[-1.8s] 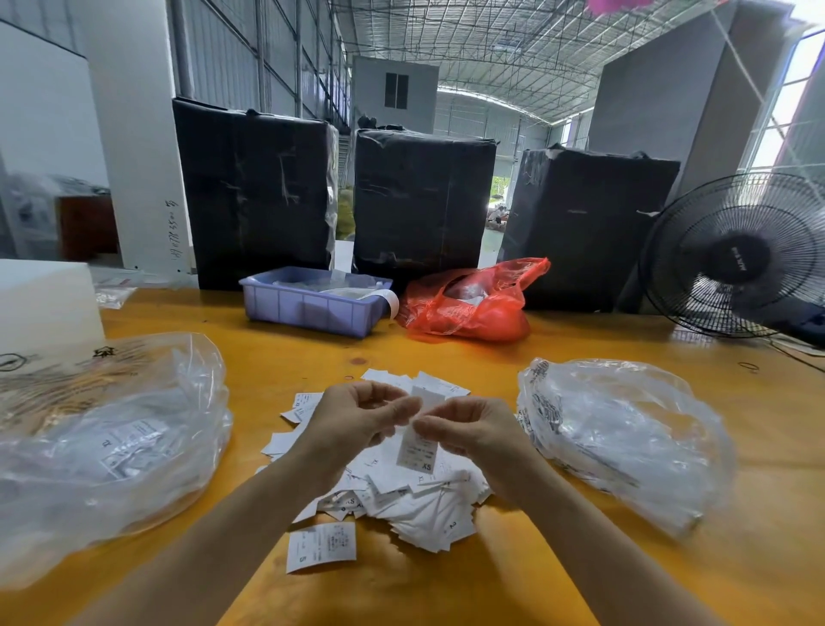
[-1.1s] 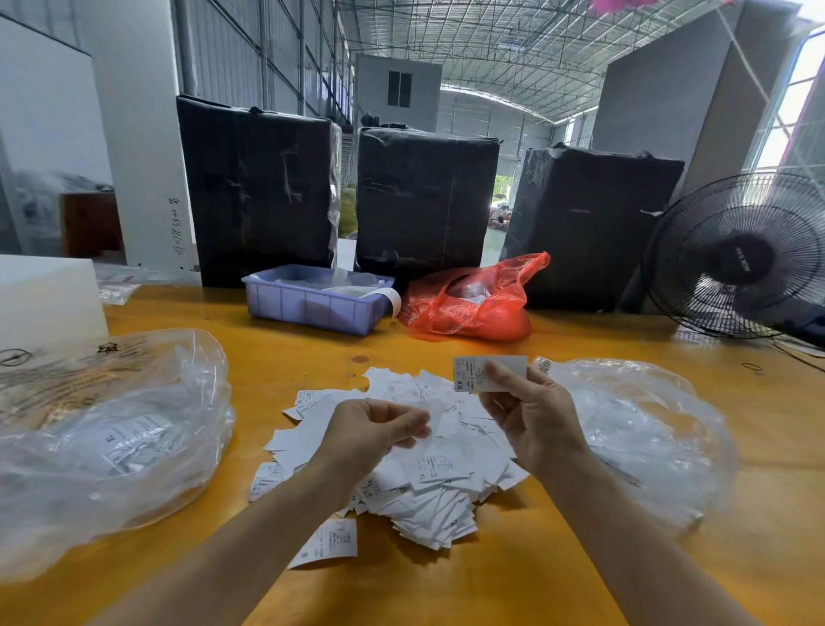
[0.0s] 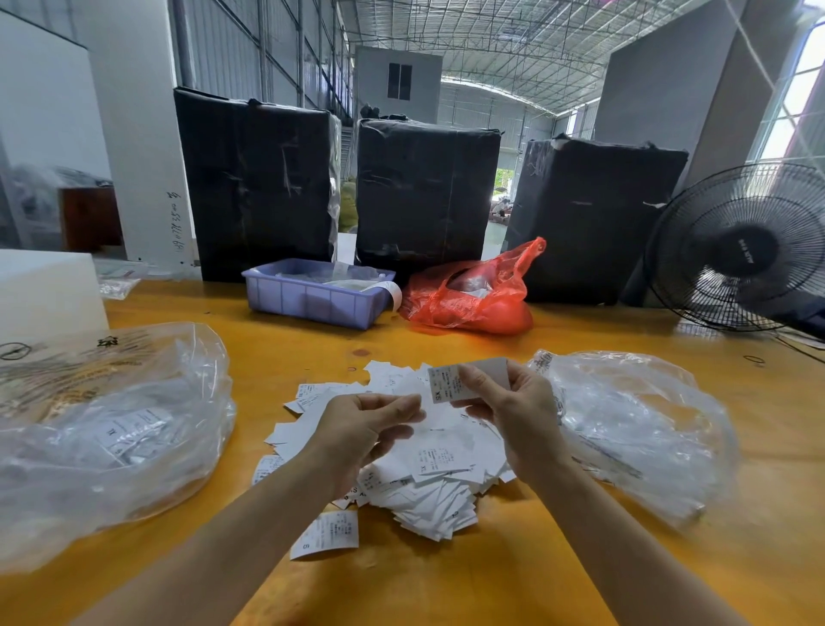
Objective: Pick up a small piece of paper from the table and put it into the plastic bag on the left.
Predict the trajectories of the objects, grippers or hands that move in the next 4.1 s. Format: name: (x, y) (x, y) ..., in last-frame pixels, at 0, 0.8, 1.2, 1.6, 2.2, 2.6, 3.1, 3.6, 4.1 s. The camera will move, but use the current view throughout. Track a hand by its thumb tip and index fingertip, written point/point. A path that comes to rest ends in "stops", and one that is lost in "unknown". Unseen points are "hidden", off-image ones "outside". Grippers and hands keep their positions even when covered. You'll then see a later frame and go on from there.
small white printed paper label: (467, 381) (455, 388) (455, 394) (449, 404) (439, 416) (459, 382) (454, 388) (455, 388) (449, 407)
left hand: (421, 400)/(420, 406) (414, 398)/(418, 405) (420, 417)/(417, 405) (411, 396)/(410, 400) (429, 410)/(429, 420) (418, 400)/(419, 404) stops
right hand: (458, 368)/(462, 373) (446, 380)/(457, 381) (446, 388)/(454, 389) (441, 395)/(456, 398) (436, 403)/(441, 410) (451, 385)/(465, 377) (444, 389)/(461, 384) (448, 389)/(464, 387) (439, 415)/(450, 404)

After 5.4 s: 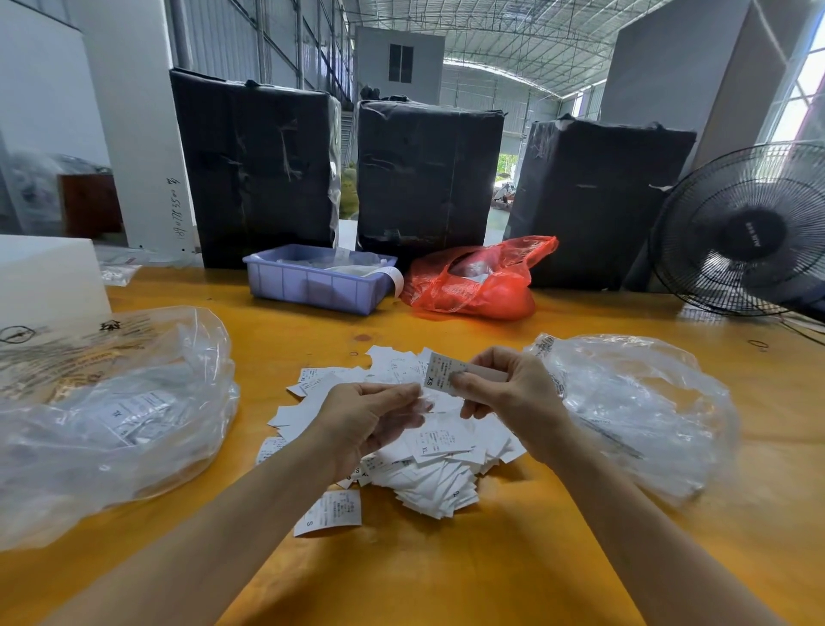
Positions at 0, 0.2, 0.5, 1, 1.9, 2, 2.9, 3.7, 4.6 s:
small white printed paper label: (462, 377) (461, 377) (452, 387) (449, 404) (416, 412) (434, 395) (450, 370) (440, 385) (434, 418)
left hand: (423, 389)/(425, 394) (423, 389)/(426, 394) (420, 390)/(423, 393) (422, 392)/(423, 394) (425, 389)/(422, 396) (420, 387)/(417, 392) (412, 387)/(399, 378) (414, 387)/(399, 380) (419, 383)/(411, 403)
right hand: (450, 378)/(462, 378) (450, 379)/(461, 378) (442, 389)/(454, 386) (441, 410)/(454, 403) (437, 393)/(427, 394) (455, 377)/(448, 380) (447, 383)/(447, 369) (435, 400)/(436, 390) (435, 435)/(434, 421)

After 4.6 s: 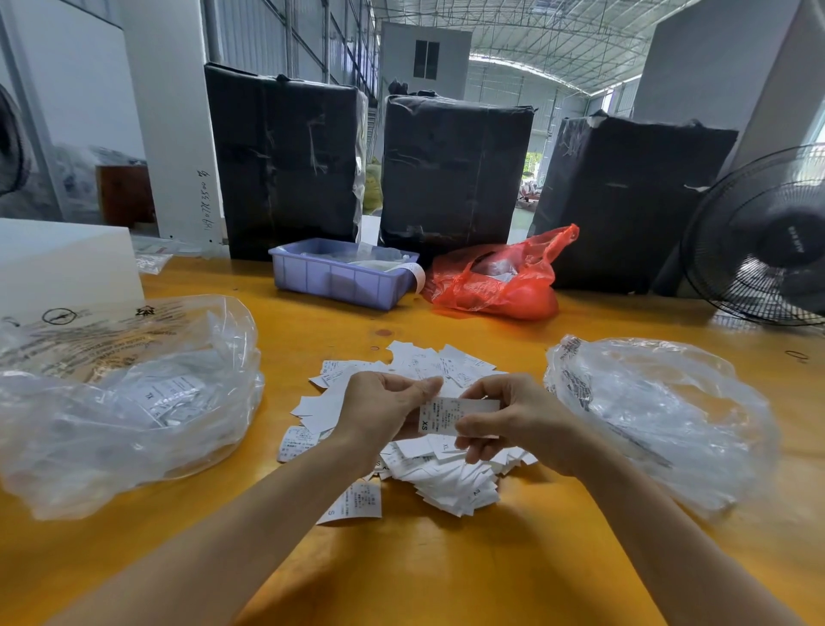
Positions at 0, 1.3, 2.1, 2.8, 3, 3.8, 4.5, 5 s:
small white printed paper label: (456, 416) (453, 407) (437, 413) (457, 390) (450, 394) (448, 412) (416, 384) (162, 354)
left hand: (443, 380)/(434, 399) (436, 382)/(432, 386) (449, 381)/(445, 383) (446, 378)/(441, 398) (437, 376)/(434, 396) (438, 368)/(440, 390) (422, 370)/(413, 372) (162, 354)/(133, 352)
right hand: (457, 433)/(456, 418) (449, 408)/(454, 414) (448, 382)/(442, 358) (457, 392)/(457, 341) (450, 393)/(454, 346) (450, 399)/(444, 365) (462, 374)/(456, 382) (466, 390)/(456, 389)

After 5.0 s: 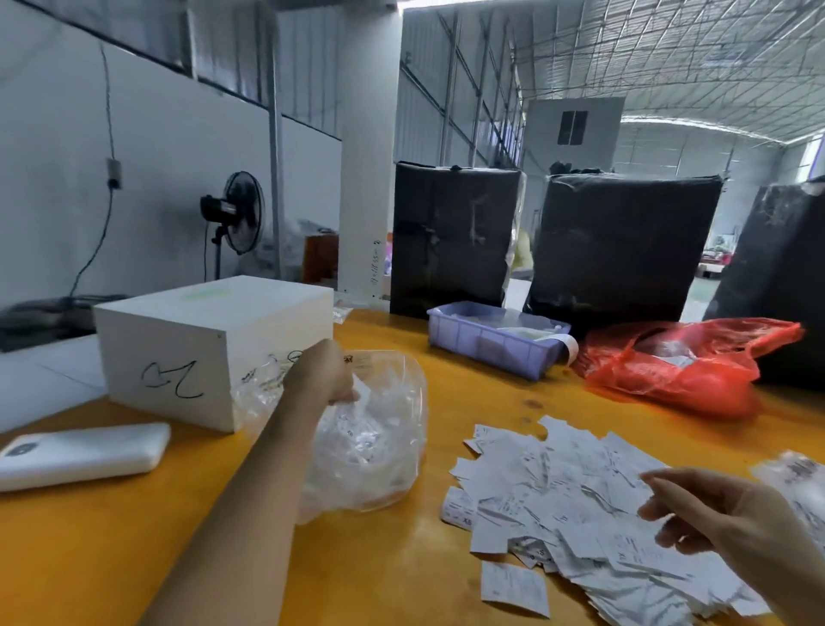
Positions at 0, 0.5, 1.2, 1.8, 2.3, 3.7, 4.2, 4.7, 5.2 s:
small white printed paper label: hidden hidden hidden hidden hidden (642, 551) (659, 480) (671, 472) (655, 491)
left hand: (357, 397)/(338, 392) (534, 417)/(524, 411) (598, 503)/(605, 507) (668, 516)/(641, 468) (602, 472)/(603, 464) (594, 468)/(589, 471) (622, 493)/(601, 479) (617, 500)/(598, 480) (612, 507)/(595, 484)
right hand: (654, 495)/(641, 491) outside outside (737, 462)/(753, 477) (635, 504)/(620, 497) (636, 518)/(628, 503) (660, 487)/(660, 485) (663, 485)/(662, 469) (644, 497)/(645, 487)

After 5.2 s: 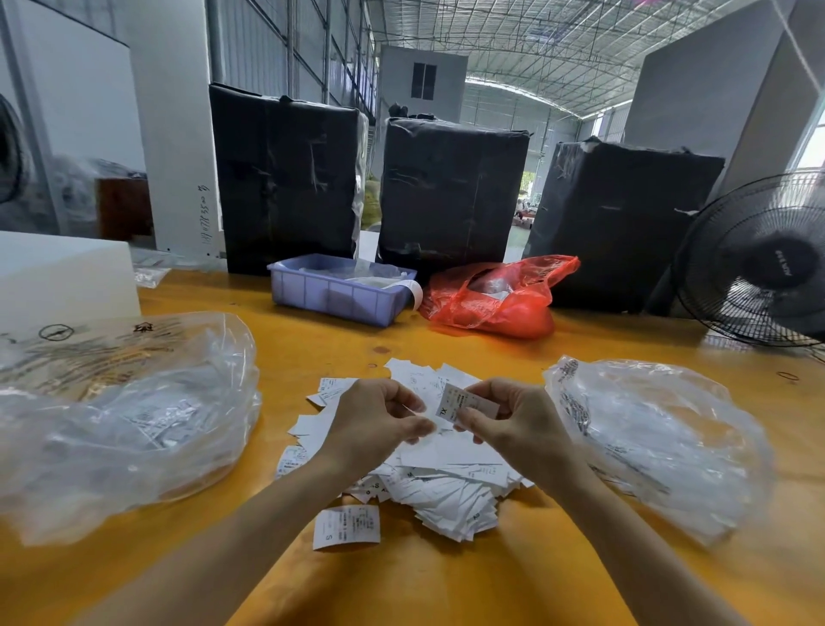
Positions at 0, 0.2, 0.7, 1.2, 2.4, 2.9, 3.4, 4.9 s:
small white printed paper label: (465, 407) (461, 416) (448, 442) (425, 426) (403, 391) hidden hidden hidden
left hand: (435, 429)/(422, 412) (434, 428)/(422, 415) (442, 423)/(443, 430) (434, 393)/(438, 405) (398, 377)/(389, 382) (163, 334)/(155, 338) (224, 323)/(183, 309) (470, 393)/(456, 368)
right hand: (458, 414)/(457, 405) (453, 424)/(451, 414) (440, 450)/(448, 407) (435, 406)/(434, 401) (478, 406)/(475, 395) (641, 421)/(641, 422) (648, 414)/(642, 424) (454, 397)/(455, 395)

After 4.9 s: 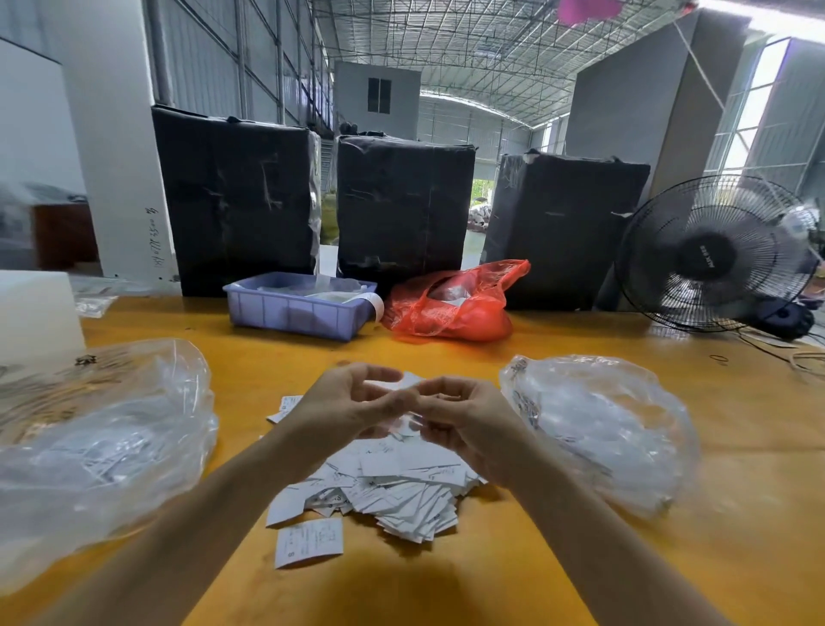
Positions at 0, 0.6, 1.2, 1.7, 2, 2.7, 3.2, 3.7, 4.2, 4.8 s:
small white printed paper label: hidden hidden (434, 405) (431, 399) (427, 409) (417, 433) (443, 400) (439, 413) (434, 422) (421, 451)
left hand: (417, 399)/(408, 376) (379, 400)/(363, 418) (392, 412)/(388, 412) (398, 425)/(388, 424) (400, 428)/(389, 428) (410, 433)/(404, 437) (400, 420)/(402, 425) (399, 413)/(404, 424) (403, 428)/(409, 433) (416, 435)/(414, 438)
right hand: (405, 404)/(405, 402) (419, 474)/(434, 471) (438, 394)/(424, 399) (425, 382)/(424, 385) (416, 395)/(417, 398) (409, 430)/(397, 421) (433, 384)/(435, 391) (425, 397)/(429, 402) (420, 407)/(423, 412) (408, 438)/(412, 415)

